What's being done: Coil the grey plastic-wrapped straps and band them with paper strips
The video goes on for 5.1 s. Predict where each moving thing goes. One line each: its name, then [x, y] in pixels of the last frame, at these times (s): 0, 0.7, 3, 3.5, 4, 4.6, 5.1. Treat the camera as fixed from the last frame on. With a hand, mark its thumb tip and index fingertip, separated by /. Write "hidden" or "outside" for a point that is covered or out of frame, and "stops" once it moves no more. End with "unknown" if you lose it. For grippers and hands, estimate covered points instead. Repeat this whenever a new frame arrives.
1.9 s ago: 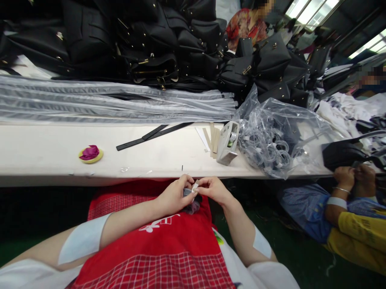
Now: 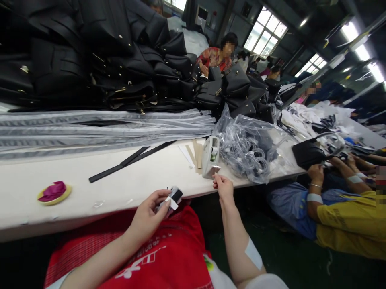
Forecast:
grey plastic-wrapped strap: hidden hidden [119, 134] [130, 189] [129, 263] [255, 216] [219, 194]
left hand: [173, 200]/[171, 194] [170, 198]/[169, 191] [135, 133]/[130, 132] [142, 184]/[150, 180] [81, 165]/[120, 163] [184, 193]/[183, 195] [175, 209]/[165, 216]
right hand: [216, 173]/[213, 176] [176, 202]/[175, 209] unknown

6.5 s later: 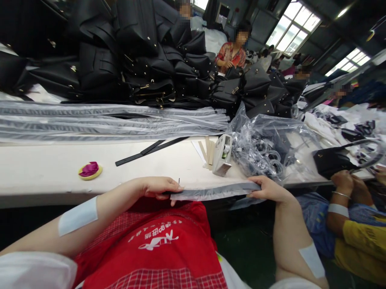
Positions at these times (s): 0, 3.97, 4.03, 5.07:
grey plastic-wrapped strap: [220, 191] [191, 177] [187, 173] [189, 186]
left hand: [184, 189]/[177, 202] [186, 154]/[194, 179] [184, 152]/[194, 175] [190, 169]/[190, 193]
right hand: [248, 197]/[244, 192] [210, 181]/[208, 183] [207, 182]/[206, 182] [198, 181]/[193, 179]

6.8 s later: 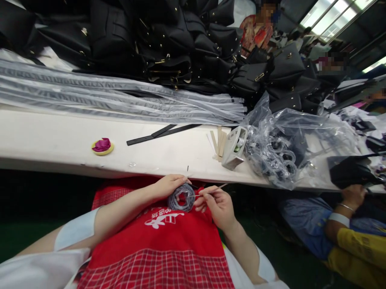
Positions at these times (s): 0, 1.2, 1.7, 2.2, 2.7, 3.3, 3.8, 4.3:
grey plastic-wrapped strap: [182, 197] hidden [186, 204] [188, 203] [187, 199] [197, 189] [197, 181] [193, 179]
white paper strip: [211, 190] hidden [195, 189] [195, 191] [194, 191] [197, 190] [199, 181] [194, 177]

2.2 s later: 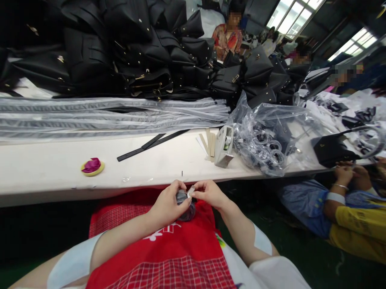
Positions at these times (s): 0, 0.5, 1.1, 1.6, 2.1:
grey plastic-wrapped strap: [185, 206] [183, 201] [191, 191] [190, 183] [186, 182]
white paper strip: [190, 193] [189, 193] [192, 192] [192, 183] [187, 180]
left hand: [188, 198]/[186, 192] [189, 186]/[189, 190] [195, 188]/[191, 188] [195, 183]/[191, 181] [187, 178]/[186, 178]
right hand: [189, 196]/[188, 196] [195, 201]/[185, 190] [232, 150]/[230, 154] [216, 172]/[214, 175] [188, 185]/[190, 191]

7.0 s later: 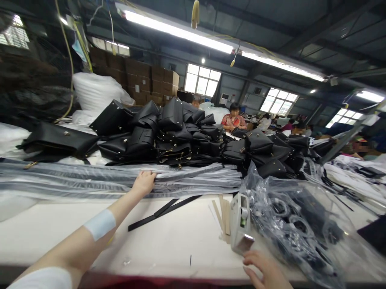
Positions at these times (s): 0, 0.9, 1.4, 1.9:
grey plastic-wrapped strap: [148, 177] [151, 214] [224, 261] outside
grey plastic-wrapped strap: hidden [150, 187] [139, 203] [139, 203]
left hand: [153, 183]/[155, 178] [177, 218]/[187, 211] [160, 205]/[163, 203] outside
right hand: [242, 267]/[239, 266] [208, 200]/[206, 206] [310, 252]/[302, 257] outside

